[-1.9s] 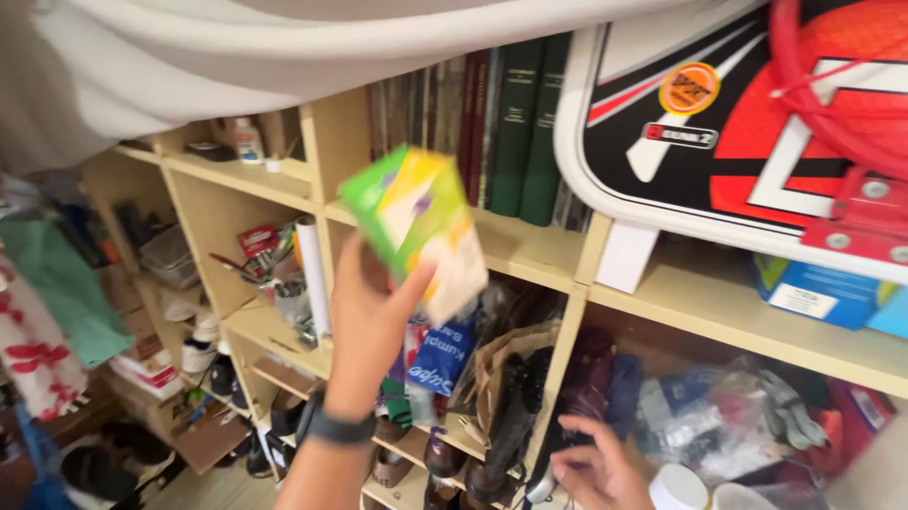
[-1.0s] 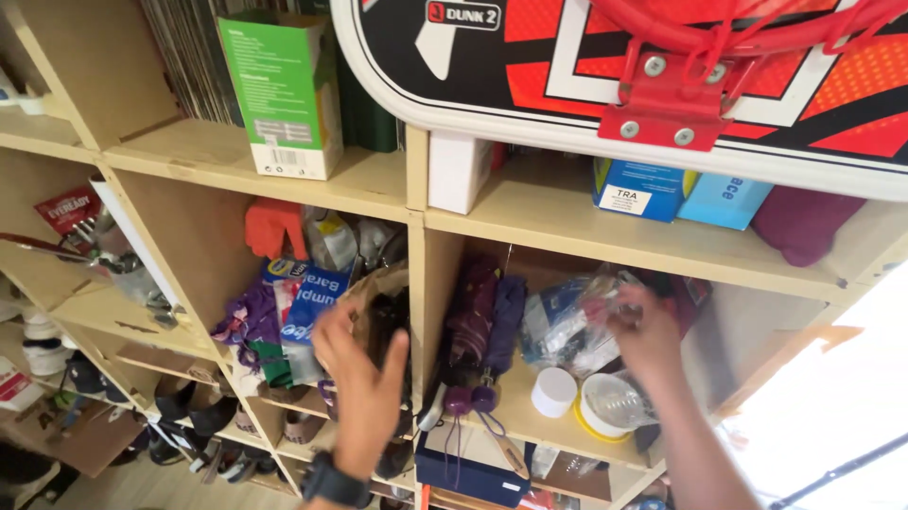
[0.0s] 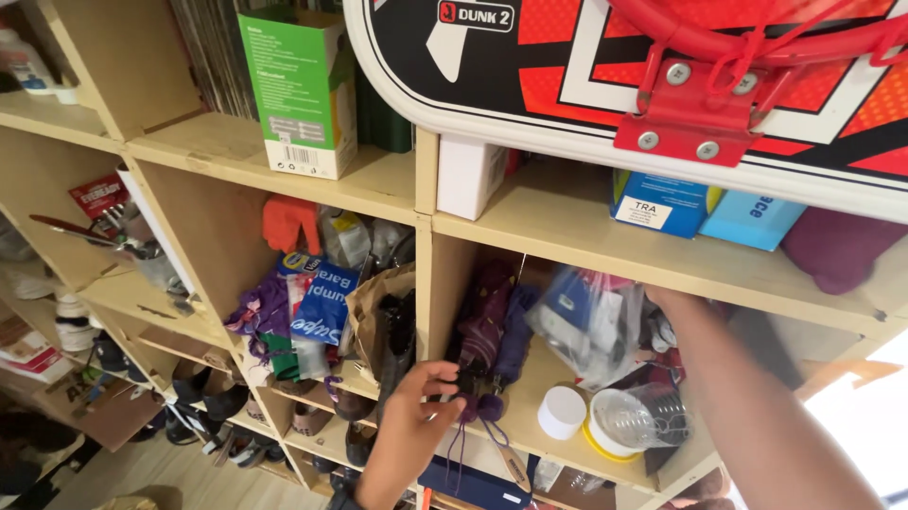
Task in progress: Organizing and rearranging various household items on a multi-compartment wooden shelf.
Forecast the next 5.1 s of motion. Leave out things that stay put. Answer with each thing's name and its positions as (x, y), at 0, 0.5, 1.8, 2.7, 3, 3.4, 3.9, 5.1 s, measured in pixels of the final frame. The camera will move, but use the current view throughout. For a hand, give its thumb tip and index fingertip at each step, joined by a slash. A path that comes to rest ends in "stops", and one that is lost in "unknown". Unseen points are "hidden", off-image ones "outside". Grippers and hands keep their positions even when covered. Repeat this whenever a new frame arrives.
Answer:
clear plastic bag of small items: (589, 323) (542, 391) (356, 500) outside outside outside outside outside
left hand: (460, 402)/(452, 368) (505, 400)/(477, 348) (313, 420)/(331, 433) (271, 509)/(295, 508) outside outside outside outside
right hand: (640, 224)/(637, 216) (574, 281)/(569, 266) (394, 457)/(372, 401) outside/(388, 507) outside outside outside outside

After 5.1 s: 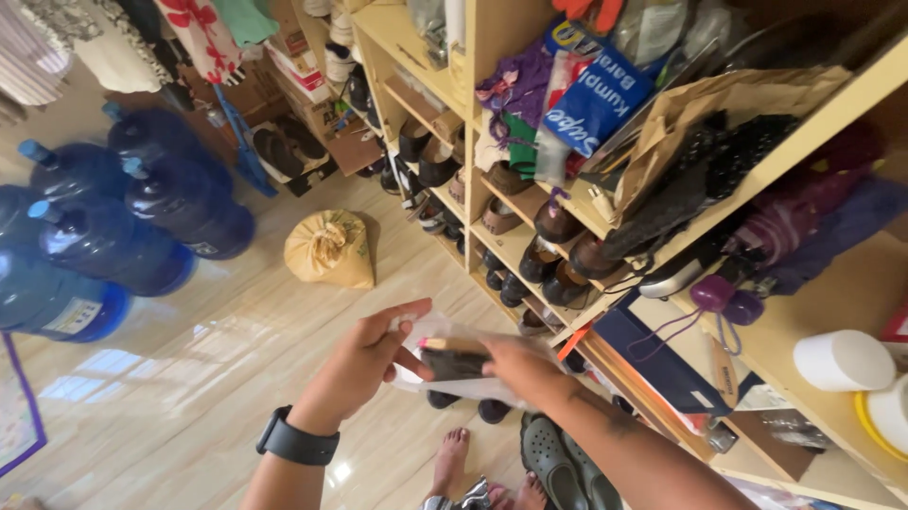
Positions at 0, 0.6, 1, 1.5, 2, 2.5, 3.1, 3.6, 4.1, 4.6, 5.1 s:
clear plastic bag of small items: (454, 363) (493, 344) (538, 276) (553, 279) (508, 283) (503, 318) (511, 338) (631, 336) (584, 251) (523, 273) (563, 320)
left hand: (408, 324)/(429, 309) (398, 234)/(404, 252) (545, 199)/(543, 185) (535, 197)/(559, 184) (533, 201)/(539, 181) (519, 193)/(529, 150) (547, 245)/(561, 229) (654, 165)/(640, 168) (525, 218)/(515, 217) (535, 228)/(529, 213) (543, 307)/(569, 274)
right hand: (484, 358)/(480, 340) (596, 343)/(596, 339) (515, 208)/(505, 201) (566, 91)/(553, 64) (584, 176)/(576, 155) (498, 221)/(388, 159) (691, 198)/(682, 192) (473, 225)/(465, 208) (490, 248)/(490, 261) (535, 238)/(534, 242) (575, 246)/(580, 255)

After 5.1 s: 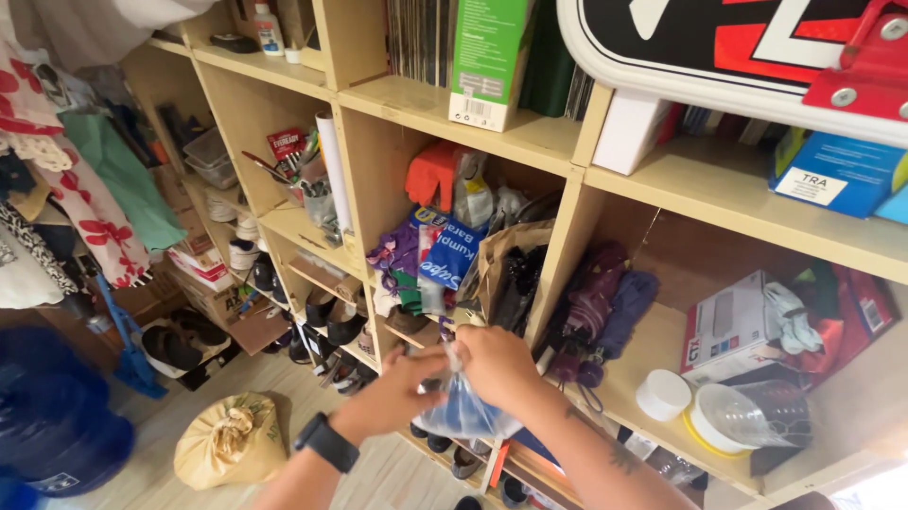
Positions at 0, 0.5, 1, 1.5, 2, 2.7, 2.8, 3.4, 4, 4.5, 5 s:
clear plastic bag of small items: (461, 404) (465, 413) (496, 428) (601, 375) (637, 325) (652, 310) (655, 314) (670, 320) stops
stack of clear plastic cups: (759, 414) (759, 414) (759, 414) (759, 414) (759, 414) (759, 414) (759, 414) (759, 414) (734, 388) (683, 335) (722, 395)
flat white and red CTX box: (728, 329) (728, 329) (728, 329) (728, 329) (717, 327) (705, 325) (699, 327) (727, 318) stops
left hand: (444, 397)/(458, 367) (446, 403)/(456, 374) (481, 399)/(506, 373) (620, 362)/(634, 315) (625, 322)/(617, 314) (658, 333)/(620, 295) (663, 336)/(621, 292) (661, 343)/(653, 286) (718, 426)/(720, 347) (677, 368)/(637, 313) (714, 430)/(693, 360)
right hand: (456, 345)/(462, 352) (466, 354)/(472, 355) (519, 353)/(521, 353) (637, 311)/(640, 316) (701, 273)/(709, 269) (703, 314)/(721, 288) (689, 311)/(703, 291) (752, 312)/(762, 294) (769, 436)/(773, 370) (742, 475)/(730, 442) (722, 487)/(723, 478)

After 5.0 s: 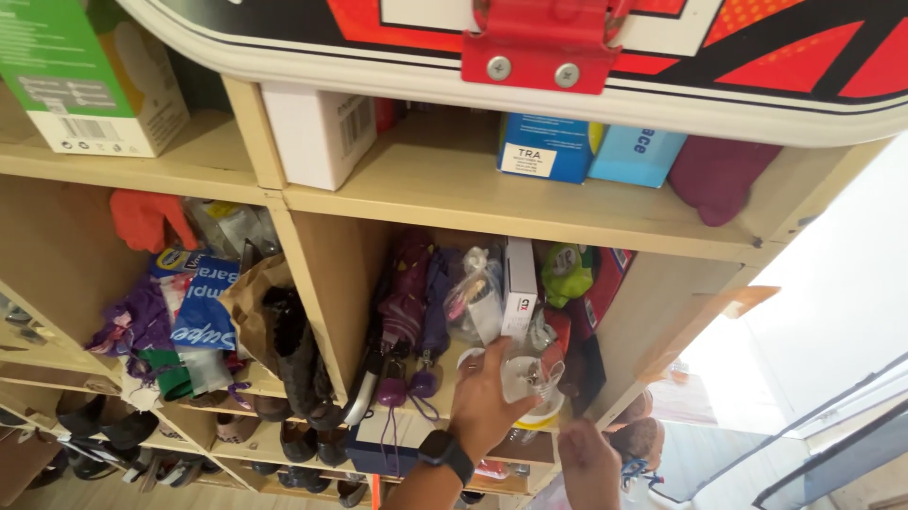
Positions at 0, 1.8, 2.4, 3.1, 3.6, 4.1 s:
stack of clear plastic cups: (535, 368) (170, 400) outside outside stops
white tub with yellow lid: (533, 397) (224, 439) outside (5, 94) outside outside
left hand: (539, 401)/(509, 336) (237, 467)/(189, 389) outside outside (249, 303)/(117, 222) (502, 393)/(470, 322)

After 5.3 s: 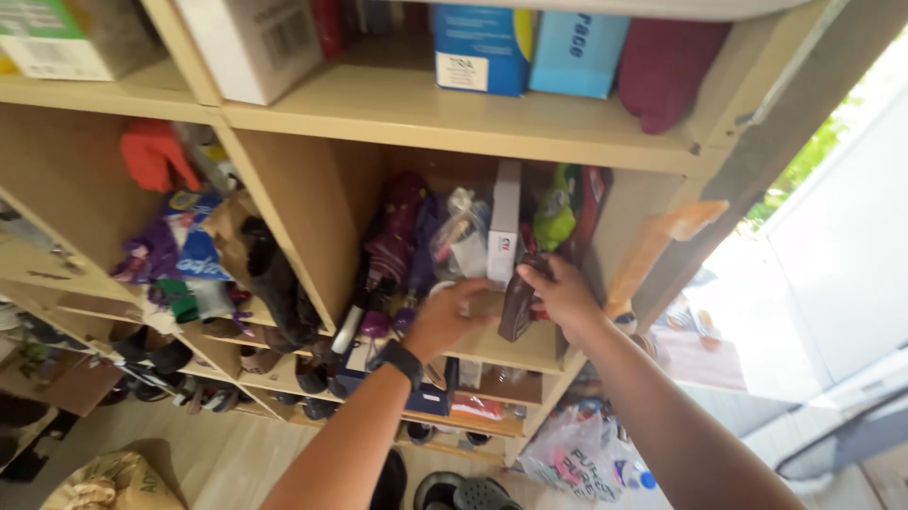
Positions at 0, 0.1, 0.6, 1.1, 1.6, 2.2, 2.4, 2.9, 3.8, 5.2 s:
green and white carton box: (71, 35) (71, 35) (71, 35) (71, 35) (71, 35) (71, 35) (71, 35) (71, 35) outside outside
small round white jar: (443, 293) (443, 293) (443, 293) (443, 293) (443, 320) (364, 285) (222, 231) (36, 41) (87, 43) (115, 54)
dark brown bottle: (519, 302) (511, 287) (501, 300) (507, 289) (478, 284) (422, 244) (337, 215) (45, 21) (140, 30) (155, 46)
green snack pouch: (556, 213) (556, 213) (556, 213) (556, 213) (556, 213) (556, 213) (556, 213) (556, 213) (556, 213) (530, 218)
left hand: (493, 317)/(487, 279) (510, 324)/(501, 285) (493, 304)/(499, 304) (485, 347)/(482, 337) (445, 351)/(444, 307) (379, 305)/(353, 269) (237, 254)/(197, 203) (22, 55)/outside (72, 79)/outside (422, 296)/(404, 248)
right hand: (520, 269)/(525, 264) (515, 257)/(518, 253) (502, 255)/(504, 247) (483, 270)/(512, 246) (465, 272)/(491, 250) (399, 243)/(413, 202) (289, 204)/(300, 144) outside outside (539, 214)/(562, 204)

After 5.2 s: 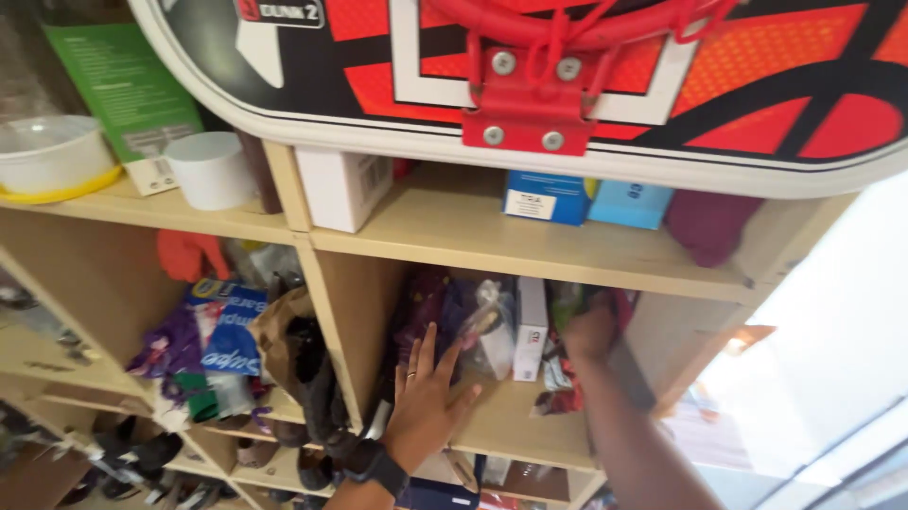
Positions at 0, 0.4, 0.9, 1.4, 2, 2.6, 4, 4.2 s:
green snack pouch: (567, 305) (585, 330) (609, 347) (539, 362) (358, 394) (235, 440) (197, 379) (192, 372)
crumpled red and white packet: (559, 385) (559, 385) (562, 414) (465, 406) (289, 350) (132, 445) (249, 321) (232, 326)
left hand: (478, 388)/(457, 337) (485, 385)/(469, 340) (554, 438)/(571, 404) (470, 407)/(468, 390) (325, 368)/(315, 345) (167, 452)/(166, 437) (244, 334)/(224, 276) (235, 349)/(226, 305)
right hand: (572, 300)/(594, 290) (612, 297)/(617, 280) (648, 298)/(646, 277) (571, 314)/(585, 295) (390, 333)/(397, 329) (264, 423)/(268, 413) (226, 377)/(218, 343) (227, 343)/(222, 330)

